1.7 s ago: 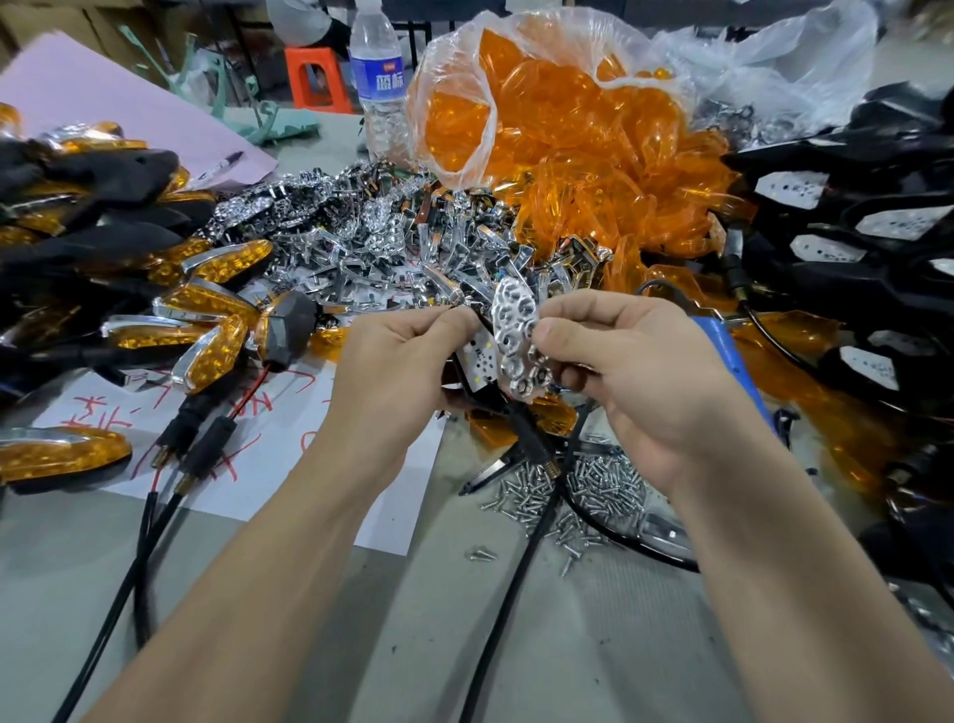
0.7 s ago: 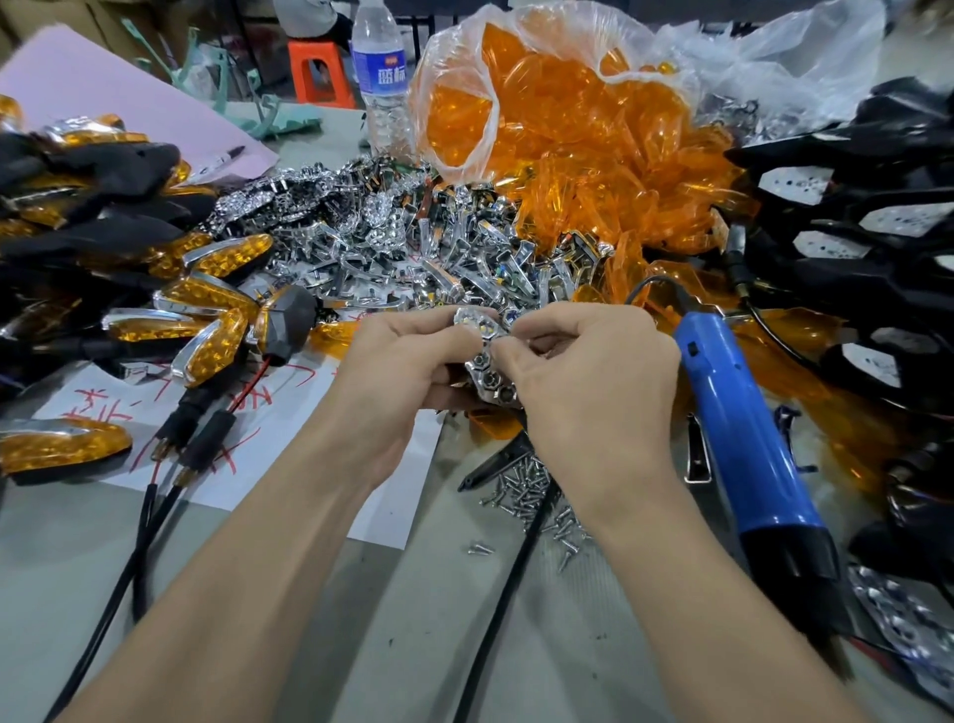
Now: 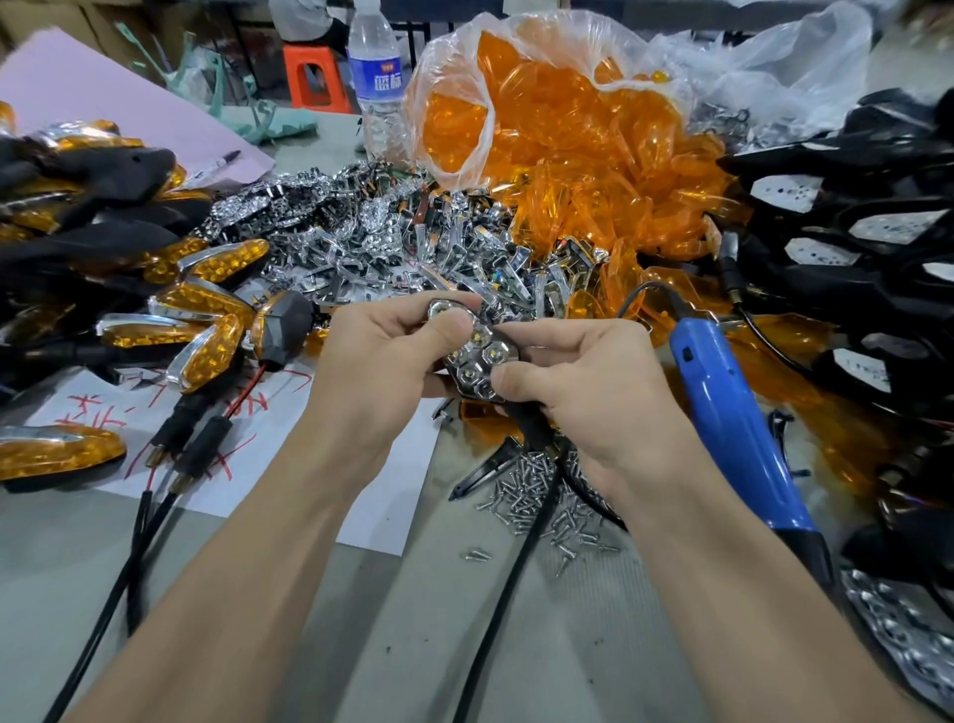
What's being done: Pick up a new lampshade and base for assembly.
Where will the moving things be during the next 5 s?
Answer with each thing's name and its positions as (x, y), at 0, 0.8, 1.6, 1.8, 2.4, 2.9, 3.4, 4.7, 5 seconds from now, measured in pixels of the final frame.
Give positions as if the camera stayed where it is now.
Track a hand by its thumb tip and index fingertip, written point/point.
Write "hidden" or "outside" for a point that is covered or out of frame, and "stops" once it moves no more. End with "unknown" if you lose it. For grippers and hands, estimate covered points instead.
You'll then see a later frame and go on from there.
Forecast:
black turn signal housing with cable: (484, 385) (498, 380) (428, 387) (426, 387) (453, 393) (461, 391) (462, 370) (465, 386) (453, 363)
chrome LED reflector: (474, 352) (487, 340) (429, 354) (426, 359) (451, 360) hidden hidden hidden hidden
orange lampshade lens: (489, 425) (489, 425) (487, 432) (505, 388) (484, 363) (460, 333) (475, 332) (471, 347) (468, 337)
chrome trim strip: hidden hidden (500, 374) (501, 369) (503, 354) (485, 334) (497, 336) (498, 354) (498, 348)
left hand: (464, 320)/(484, 310) (489, 329)/(507, 347) (423, 324)/(430, 333) (428, 329)/(432, 336) (458, 341)/(469, 349) (468, 334)/(481, 334) (452, 342)/(490, 317) (454, 345)/(462, 313) (453, 331)/(464, 297)
right hand: (485, 382)/(492, 339) (488, 358)/(507, 333) (472, 387)/(490, 362) (478, 395)/(484, 379) (473, 391)/(504, 351) (457, 372)/(475, 318) (470, 365)/(477, 318) (457, 391)/(484, 349) (449, 377)/(481, 351)

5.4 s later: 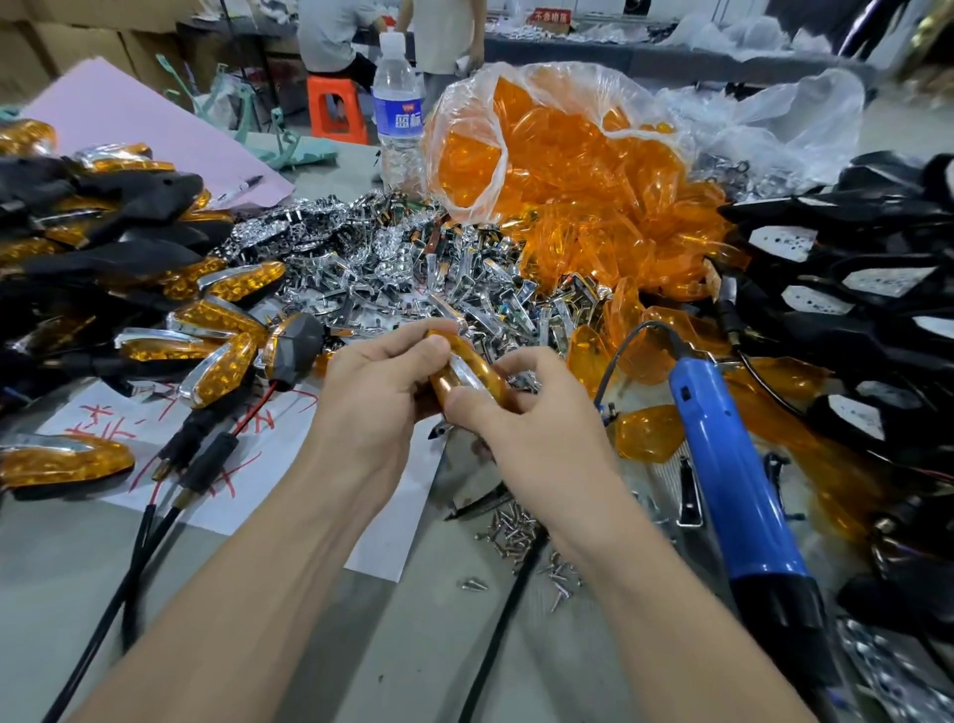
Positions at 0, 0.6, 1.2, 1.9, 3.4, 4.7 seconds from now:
black turn signal housing with cable: (455, 395) (494, 401) (401, 379) (423, 384) (491, 404) (487, 410)
orange lampshade lens: (468, 376) (467, 389) (395, 359) (419, 359) (496, 360) (488, 359)
chrome trim strip: (467, 373) (464, 399) (387, 368) (410, 364) (517, 363) (505, 362)
left hand: (440, 346)/(461, 336) (444, 337)/(467, 333) (381, 311)/(413, 327) (416, 312)/(439, 328) (509, 402)/(504, 304) (486, 380)/(496, 327)
right hand: (444, 397)/(480, 373) (467, 391)/(471, 350) (420, 268)/(409, 268) (487, 309)/(488, 360) (513, 374)/(501, 343) (490, 383)/(481, 336)

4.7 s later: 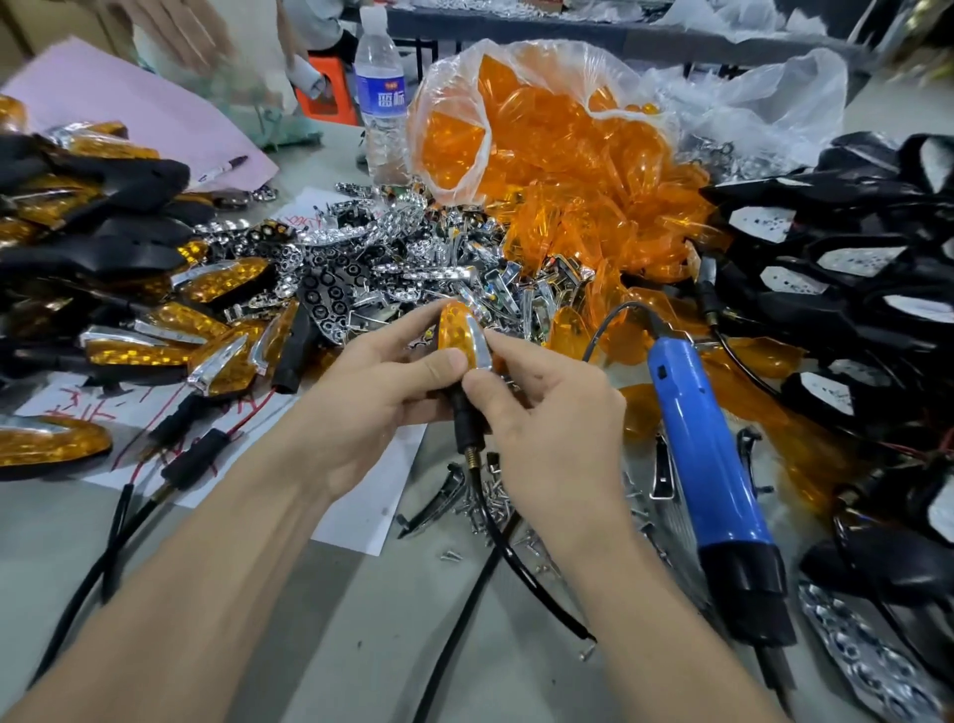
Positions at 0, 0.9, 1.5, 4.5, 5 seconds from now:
black turn signal housing with cable: (462, 391) (462, 386) (465, 388) (464, 376) (460, 371)
orange lampshade lens: (462, 340) (459, 341) (460, 351) (483, 335) (482, 335)
chrome trim strip: (479, 343) (472, 350) (466, 366) (501, 344) (495, 345)
left hand: (460, 360)/(471, 310) (462, 344)/(458, 292) (454, 322)/(466, 288) unknown
right hand: (464, 363)/(453, 317) (460, 390)/(464, 312) (467, 388)/(464, 339) (511, 348)/(468, 354) (500, 356)/(483, 352)

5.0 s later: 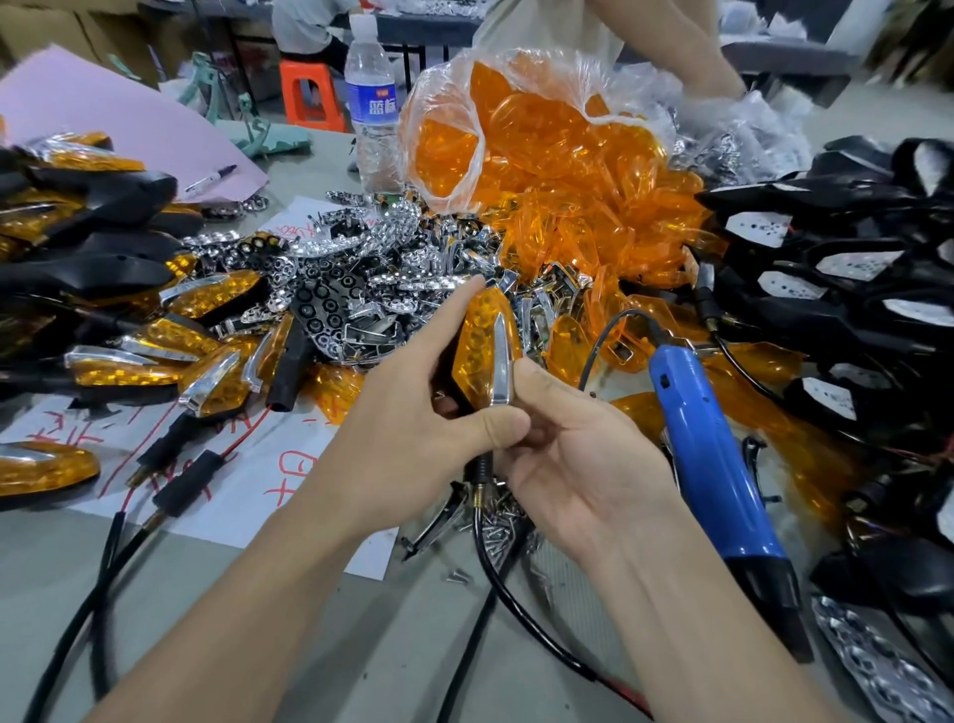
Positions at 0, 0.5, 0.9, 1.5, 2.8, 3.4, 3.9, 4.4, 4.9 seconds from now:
black turn signal housing with cable: (465, 388) (472, 393) (494, 374) (461, 402) (418, 355) (367, 332) (387, 360) (418, 393) (444, 405)
orange lampshade lens: (487, 350) (485, 354) (515, 347) (478, 375) (392, 375) (401, 350) (413, 387) (386, 411) (410, 424)
chrome trim strip: (501, 361) (503, 362) (536, 353) (497, 387) hidden hidden hidden hidden hidden
small silver screw: hidden hidden hidden hidden hidden hidden hidden (524, 426) (479, 394)
right hand: (505, 372)/(488, 368) (501, 359)/(465, 369) (536, 333)/(490, 356) (510, 369)/(494, 380) (480, 443)/(465, 432) (465, 466)/(465, 475) (491, 492)/(463, 479) (486, 423)/(480, 437) (483, 404)/(478, 396)

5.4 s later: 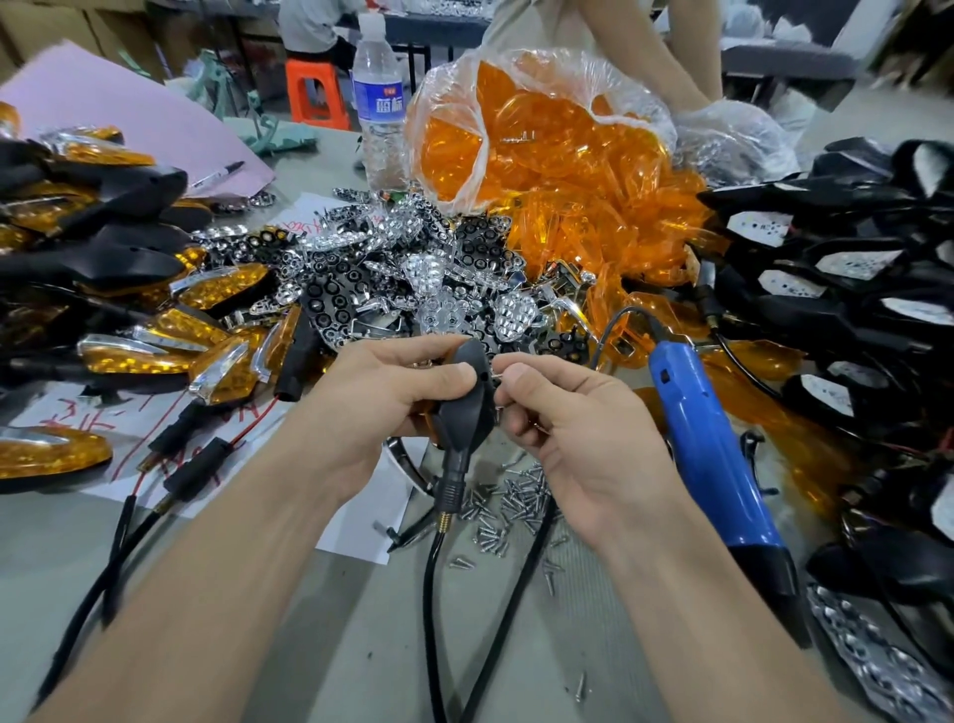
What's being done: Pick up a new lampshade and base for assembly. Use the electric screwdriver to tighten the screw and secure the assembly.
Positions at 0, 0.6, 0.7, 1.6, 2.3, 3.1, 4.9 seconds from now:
black turn signal housing with cable: (465, 400) (454, 389) (449, 380) (440, 410) (436, 420) (433, 430) (419, 435)
orange lampshade lens: (432, 420) (426, 413) (420, 402) (408, 423) (404, 433) (400, 441) hidden
blue electric screwdriver: (718, 477) (710, 497) (709, 501) (719, 315) (712, 364) (721, 368) (726, 381)
small silver screw: (493, 376) (468, 355) (459, 345) hidden (460, 404) (458, 397) hidden
left hand: (472, 377)/(488, 346) (453, 364)/(465, 349) (447, 355)/(455, 344) (448, 367)/(459, 357) (441, 380)/(443, 356) (452, 389)/(442, 369) (442, 383)/(443, 367)
right hand: (499, 379)/(487, 374) (551, 324)/(560, 363) (626, 351)/(656, 364) (628, 352)/(653, 305) (645, 372)/(693, 304) (646, 378)/(704, 321) (604, 442)/(667, 317)

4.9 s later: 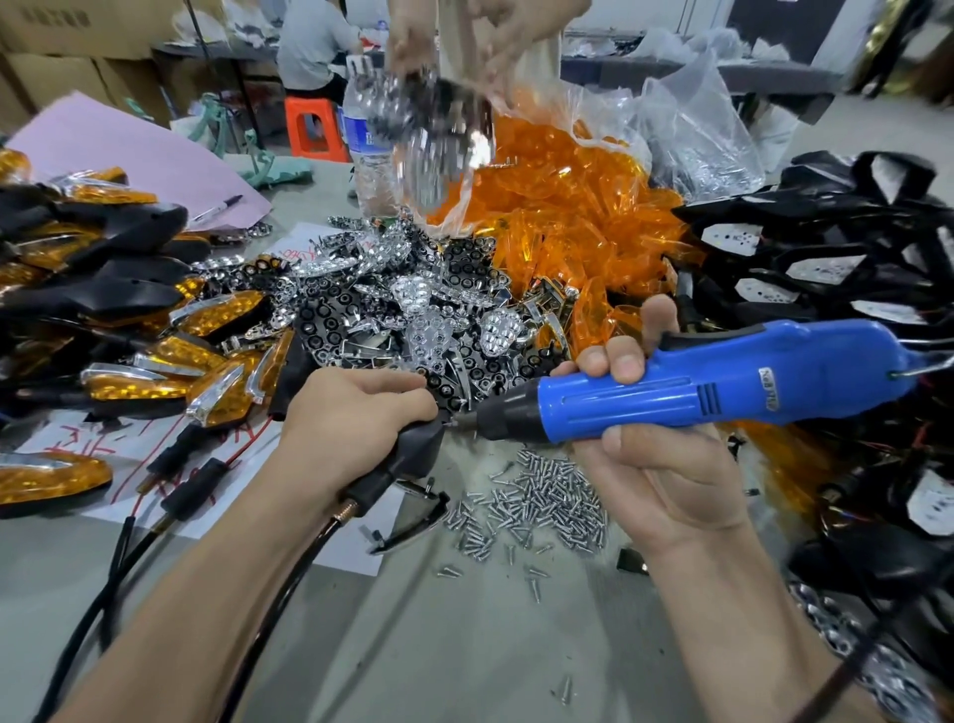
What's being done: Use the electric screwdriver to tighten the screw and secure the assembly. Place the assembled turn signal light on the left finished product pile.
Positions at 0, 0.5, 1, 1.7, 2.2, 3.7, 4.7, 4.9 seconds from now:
black turn signal housing with cable: (408, 447) (357, 400) (294, 342) (167, 285) (137, 319) stops
orange lampshade lens: hidden hidden (332, 361) (207, 326) (137, 306) stops
blue electric screwdriver: (693, 385) (683, 421) (677, 444) (619, 409) (632, 430) (680, 452) stops
orange lampshade lens: hidden hidden hidden hidden hidden (665, 305) (425, 353) (442, 345)
chrome trim strip: hidden hidden hidden hidden hidden hidden (531, 397) (540, 378)

